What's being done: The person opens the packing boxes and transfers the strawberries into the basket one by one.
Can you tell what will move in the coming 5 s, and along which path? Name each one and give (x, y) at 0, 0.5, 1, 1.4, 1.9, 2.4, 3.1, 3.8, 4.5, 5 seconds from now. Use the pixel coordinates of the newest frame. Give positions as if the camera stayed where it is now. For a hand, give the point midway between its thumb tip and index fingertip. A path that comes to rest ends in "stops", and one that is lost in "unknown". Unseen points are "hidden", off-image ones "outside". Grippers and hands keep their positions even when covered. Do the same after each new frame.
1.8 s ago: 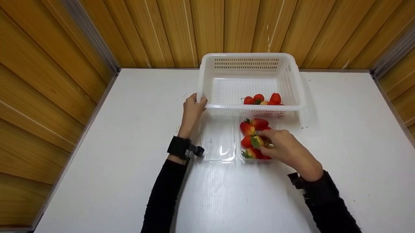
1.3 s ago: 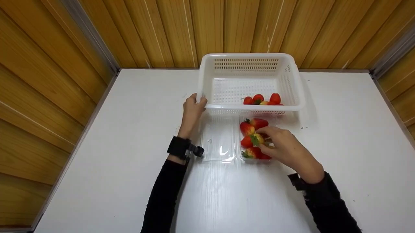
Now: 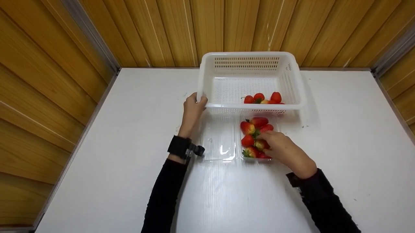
red strawberry with green leaves: (261, 144) (261, 144) (264, 139) (269, 132) (275, 107) (278, 97) (272, 96) (271, 95) (265, 87) (265, 87)
right hand: (264, 149) (265, 149) (267, 143) (268, 134) (277, 112) (280, 101) (275, 100) (273, 99) (264, 123) (257, 146)

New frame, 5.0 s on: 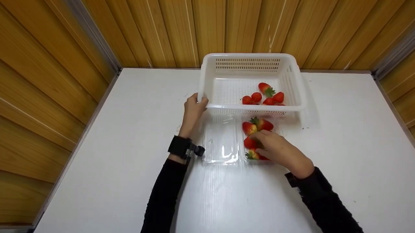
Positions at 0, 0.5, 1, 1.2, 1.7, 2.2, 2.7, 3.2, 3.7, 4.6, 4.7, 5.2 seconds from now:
small red strawberry: (250, 142) (249, 142) (249, 143) (249, 143) (254, 140) (262, 137) (271, 132) (271, 132) (276, 122) (284, 96) stops
right hand: (257, 147) (249, 145) (249, 145) (249, 146) (253, 143) (261, 140) (269, 136) (268, 135) (273, 125) (284, 98) (284, 98) (287, 97)

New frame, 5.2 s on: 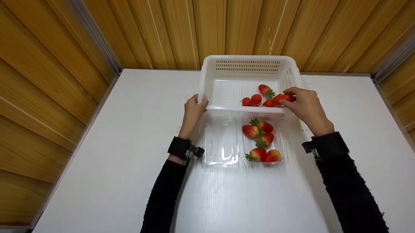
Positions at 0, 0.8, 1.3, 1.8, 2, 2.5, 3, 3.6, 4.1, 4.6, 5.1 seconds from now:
small red strawberry: (287, 98) (267, 100) stops
red strawberry with green leaves: (257, 155) (257, 155) (257, 155) (257, 155) (256, 155) (255, 153) (259, 149) (263, 146) (265, 144) (267, 140) (271, 133)
right hand: (287, 99) (289, 100) (279, 120) (260, 159) (256, 160) (254, 157) (258, 153) (262, 149) (263, 147) (265, 144) (268, 135)

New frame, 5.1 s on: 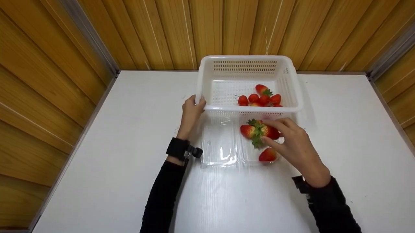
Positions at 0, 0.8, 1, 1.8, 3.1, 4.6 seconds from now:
red strawberry with green leaves: (269, 132) (278, 105) (278, 103) (268, 96) (251, 102) (251, 102)
right hand: (266, 134) (277, 108) (278, 105) (268, 98) (263, 103) (247, 138)

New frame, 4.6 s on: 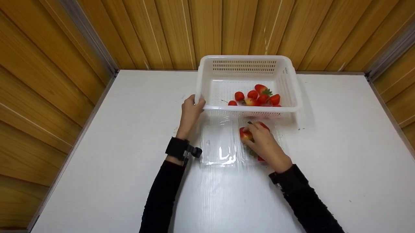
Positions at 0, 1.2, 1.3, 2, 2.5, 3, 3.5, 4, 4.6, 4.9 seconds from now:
red strawberry with green leaves: (246, 135) (248, 142) (248, 142) (246, 133) (252, 129) (258, 119) (265, 106) (262, 94) (257, 91) (256, 94)
right hand: (246, 138) (250, 146) (250, 145) (247, 135) (252, 132) (259, 123) (266, 108) (263, 96) (259, 92) (258, 96)

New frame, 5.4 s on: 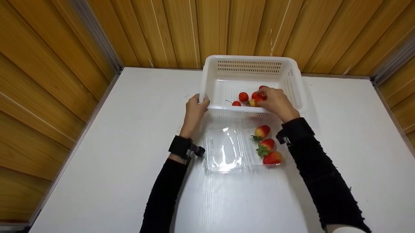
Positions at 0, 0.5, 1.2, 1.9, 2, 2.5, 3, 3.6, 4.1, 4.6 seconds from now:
red strawberry with green leaves: (267, 146) (267, 146) (267, 146) (267, 146) (267, 146) (264, 147) (260, 148) (260, 147) (260, 147) (255, 148)
right hand: (262, 101) (259, 103) (261, 100) (268, 117) (268, 124) (267, 148) (265, 150) (264, 150) (263, 150) (260, 152)

